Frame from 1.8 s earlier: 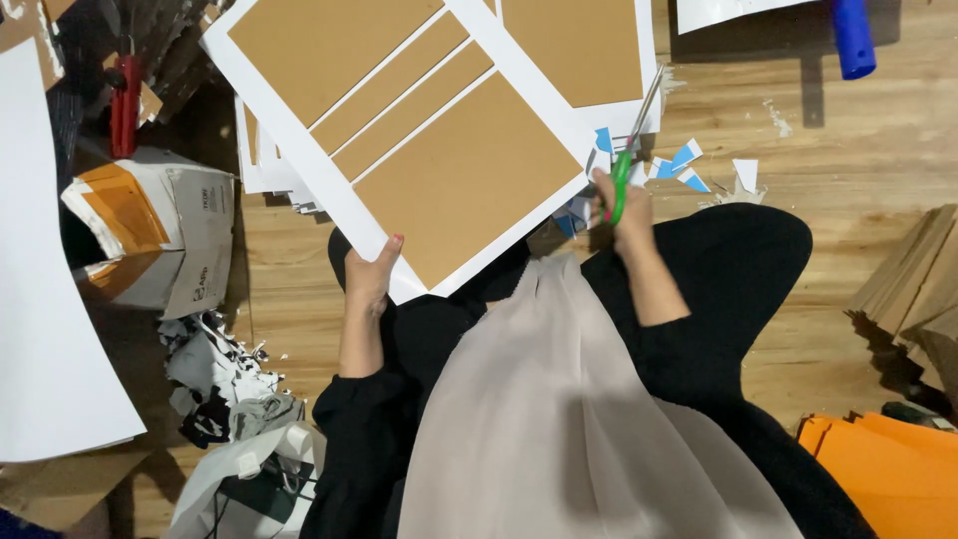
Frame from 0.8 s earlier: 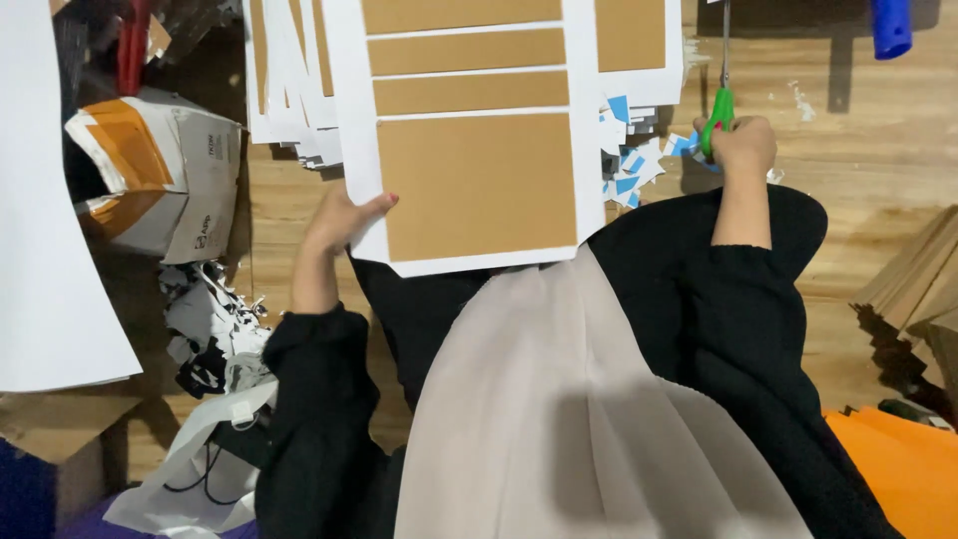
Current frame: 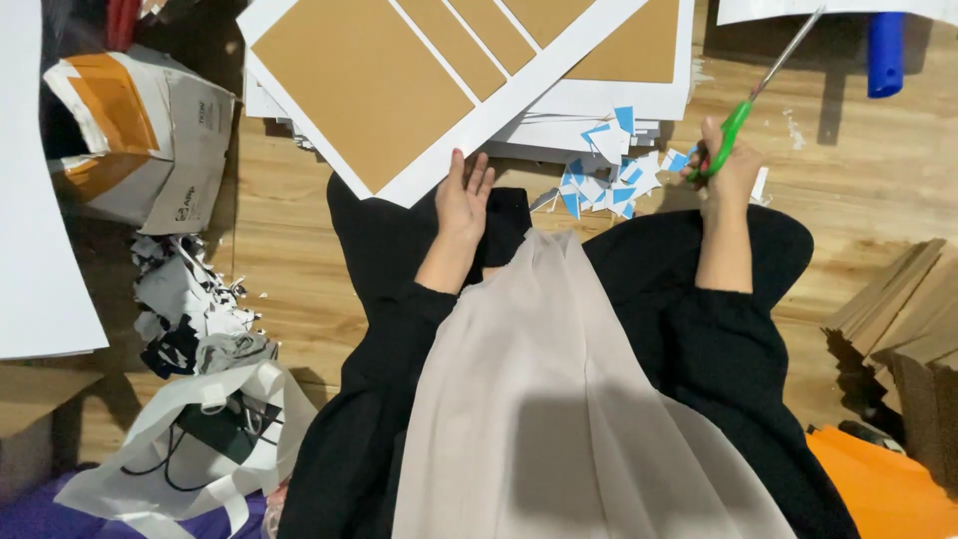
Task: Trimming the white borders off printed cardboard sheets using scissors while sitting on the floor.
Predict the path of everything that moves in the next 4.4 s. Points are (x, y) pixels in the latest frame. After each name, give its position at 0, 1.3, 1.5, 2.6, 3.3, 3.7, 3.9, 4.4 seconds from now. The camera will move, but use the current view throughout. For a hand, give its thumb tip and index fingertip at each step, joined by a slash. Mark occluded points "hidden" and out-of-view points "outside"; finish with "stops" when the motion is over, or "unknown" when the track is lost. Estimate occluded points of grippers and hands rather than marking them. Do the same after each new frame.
green-handled scissors: (747, 105) (605, 196) (607, 203) (592, 199) (590, 196) (590, 193) stops
white sheet with brown cardboard panels: (472, 30) (400, 101) (401, 101) (386, 106) stops
left hand: (459, 153)/(467, 155) (557, 143)/(562, 160) (560, 139)/(565, 156) (541, 143)/(557, 152) (544, 147)/(553, 157) stops
right hand: (710, 119)/(703, 147) (585, 207)/(571, 234) (581, 222)/(573, 248) (568, 218)/(576, 248) (567, 216)/(575, 248) (569, 215)/(578, 249) stops

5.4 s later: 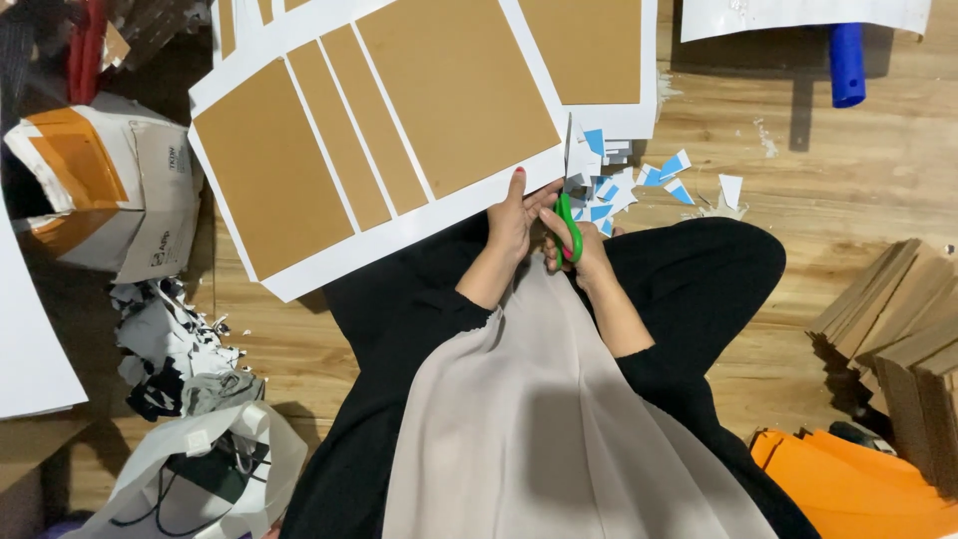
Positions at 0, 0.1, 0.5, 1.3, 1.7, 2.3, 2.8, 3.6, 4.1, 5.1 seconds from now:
green-handled scissors: (566, 190) (565, 190) (566, 188) (567, 183) (566, 184) (563, 188) (562, 191) (623, 189) (644, 180) (652, 191)
white sheet with brown cardboard panels: (355, 126) (356, 127) (356, 127) (356, 125) (358, 125) (363, 126) (368, 126) (365, 137) (376, 149) (362, 113)
left hand: (516, 164)/(529, 175) (516, 165)/(529, 176) (516, 165)/(533, 177) (521, 157)/(534, 178) (523, 159)/(534, 181) (522, 164)/(549, 187) (526, 154)/(546, 186) (533, 180)/(515, 203) (513, 250)/(506, 254) (370, 202)/(355, 184)
right hand: (544, 210)/(552, 244) (544, 209)/(552, 243) (545, 209)/(553, 243) (544, 209)/(552, 235) (544, 207)/(551, 236) (538, 202)/(540, 230) (540, 202)/(541, 229) (592, 191)/(580, 217) (610, 187)/(595, 203) (618, 188)/(601, 191)

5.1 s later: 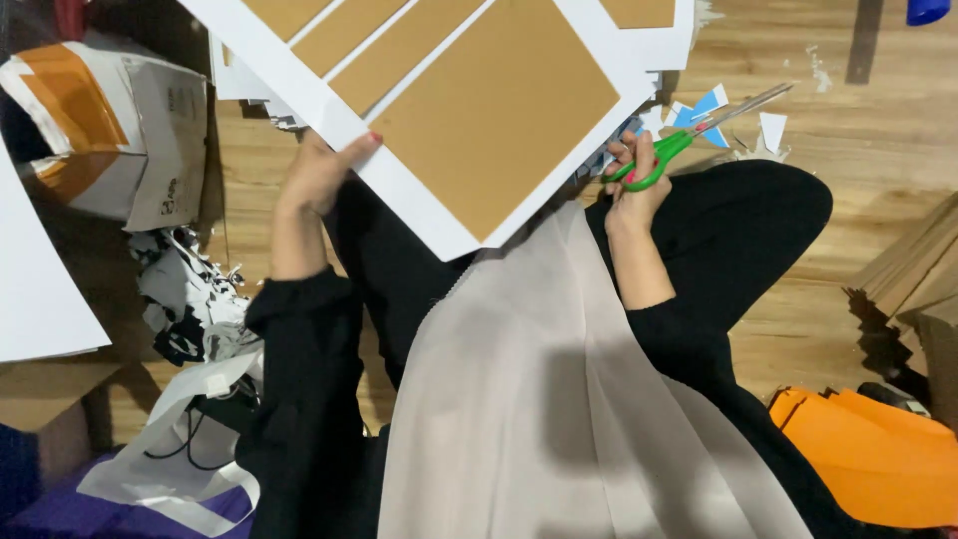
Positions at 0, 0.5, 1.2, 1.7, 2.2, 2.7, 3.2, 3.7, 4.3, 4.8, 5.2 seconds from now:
green-handled scissors: (689, 135) (690, 122) (657, 107) (587, 81) (583, 177) (568, 155) (573, 147) stops
white sheet with brown cardboard panels: (374, 37) outside outside outside (418, 19) (417, 22) (421, 17) (420, 17) (419, 19) (414, 2) outside
left hand: (383, 139)/(367, 120) (484, 112)/(499, 112) (470, 158)/(476, 160) (506, 150)/(518, 159) (540, 86)/(539, 95) (541, 89)/(537, 95) (539, 92)/(538, 99) (541, 92)/(539, 98) (540, 94)/(541, 100) (541, 96)/(541, 100) (543, 101)/(543, 104)
right hand: (651, 131)/(631, 135) (647, 126)/(631, 132) (604, 130)/(600, 135) (559, 122)/(572, 141) (562, 196)/(546, 225) (547, 181)/(547, 211) (550, 171)/(557, 204) (551, 172)/(559, 204) (554, 173)/(565, 207) stops

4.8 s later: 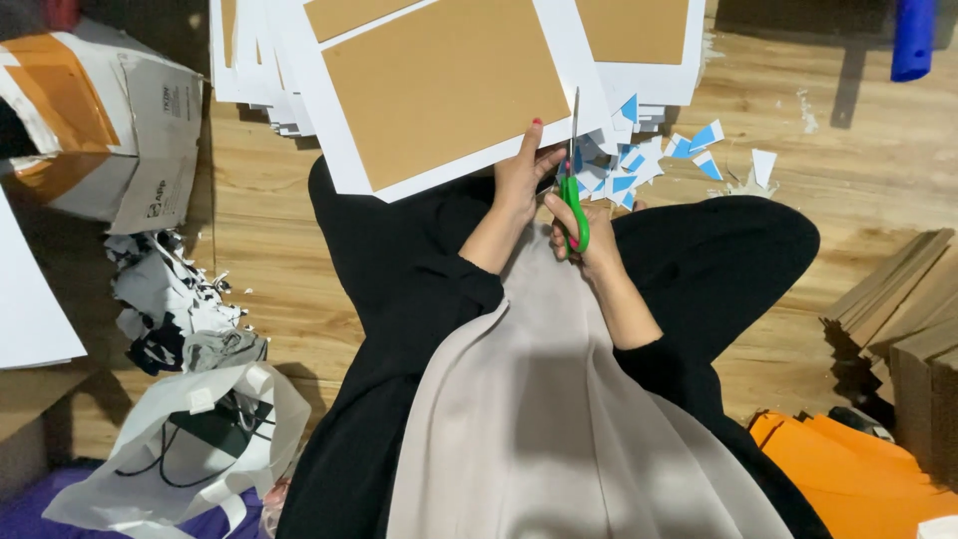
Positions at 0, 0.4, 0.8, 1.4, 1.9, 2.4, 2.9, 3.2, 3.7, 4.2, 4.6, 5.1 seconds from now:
green-handled scissors: (572, 174) (570, 174) (571, 171) (568, 167) (568, 166) (574, 162) (580, 164) (582, 167) (587, 173) (581, 189) (578, 198) (575, 201)
white sheet with brown cardboard panels: (412, 18) outside outside outside outside outside outside outside (400, 17) (393, 61) (395, 78) (398, 79)
left hand: (536, 118)/(534, 121) (537, 123)/(535, 125) (538, 130)/(534, 130) (536, 130)/(535, 132) (536, 125)/(538, 134) (402, 165)/(418, 151) (362, 106)/(346, 113) (368, 143)/(341, 139) (380, 174)/(357, 175) (398, 218)/(372, 222) (410, 235)/(389, 235) (412, 238)/(392, 238)
right hand: (548, 195)/(558, 233) (547, 195)/(556, 233) (547, 192)/(556, 231) (546, 189)/(555, 230) (546, 188)/(555, 229) (553, 180)/(555, 221) (557, 182)/(561, 223) (558, 185)/(561, 224) (564, 182)/(560, 222) (560, 194)/(558, 225) (561, 199)/(560, 224) (559, 202)/(557, 223)

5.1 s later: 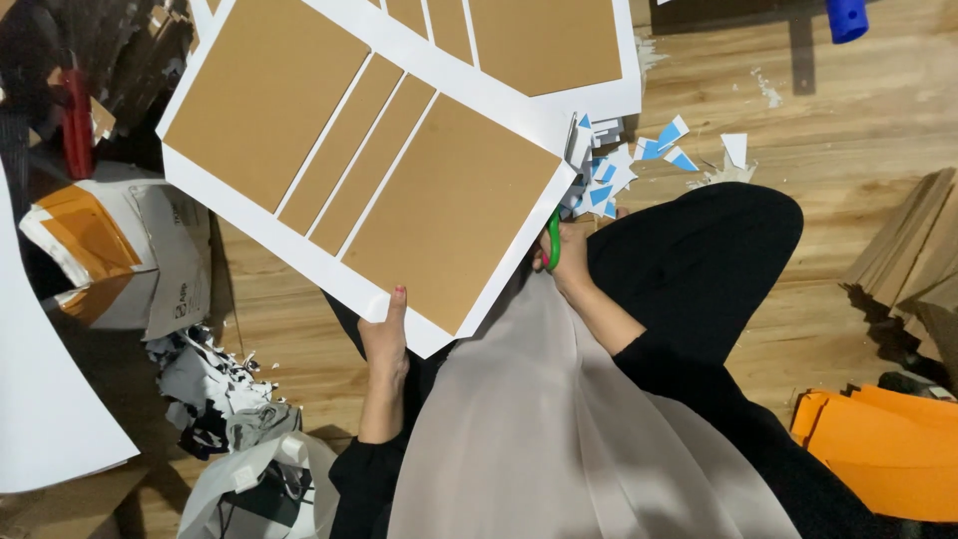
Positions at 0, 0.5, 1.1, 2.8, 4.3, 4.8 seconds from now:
green-handled scissors: (555, 219) (678, 78) (644, 135) (644, 135) (659, 144) (633, 144)
white sheet with brown cardboard panels: (356, 154) (379, 121) (392, 103) hidden hidden hidden
white sheet with brown cardboard panels: (509, 30) (509, 30) (509, 30) (509, 30) (417, 61) (404, 75)
left hand: (404, 288)/(389, 290) (373, 260)/(353, 255) (358, 260)/(354, 249) (338, 36)/outside (477, 164)/(480, 167) (510, 225)/(505, 224)
right hand: (539, 224)/(541, 244) (647, 116)/(658, 129) (646, 130)/(656, 129) unknown

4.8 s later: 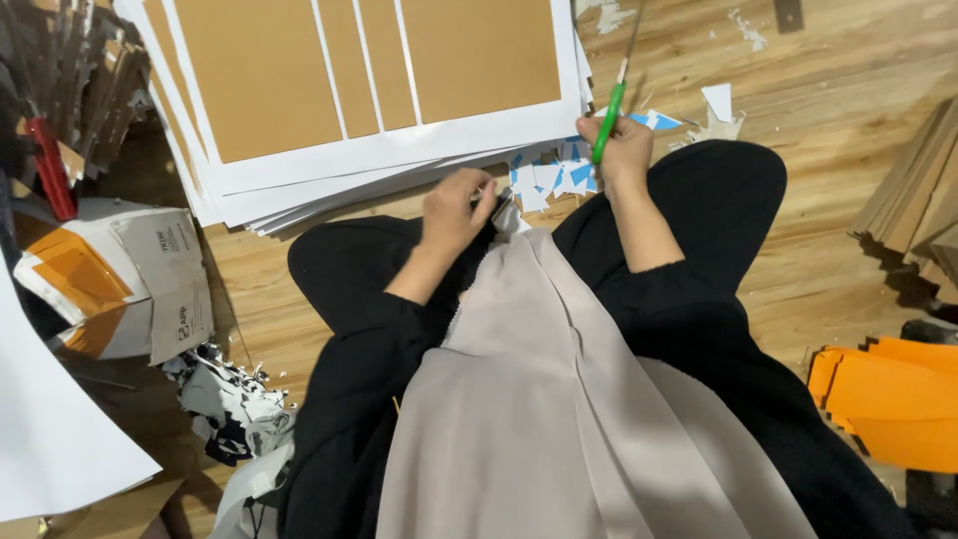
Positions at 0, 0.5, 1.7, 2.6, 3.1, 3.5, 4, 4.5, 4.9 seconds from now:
green-handled scissors: (620, 84) (664, 78) (590, 80) (558, 201) (556, 202) (557, 205) (554, 190) stops
white sheet with brown cardboard panels: (365, 37) (386, 23) (333, 166) stops
left hand: (494, 184)/(490, 184) (447, 144)/(453, 151) (512, 163)/(516, 156) (516, 155)/(514, 147) (512, 157)/(511, 152) (516, 159)/(509, 154) (514, 160)/(513, 158) (511, 159)/(528, 161) (512, 161)/(529, 165)
right hand: (579, 121)/(591, 125) (612, 124)/(620, 121) (563, 135)/(575, 141) (538, 226)/(554, 259) (540, 228)/(558, 261) (543, 231)/(561, 263) (538, 215)/(556, 250) stops

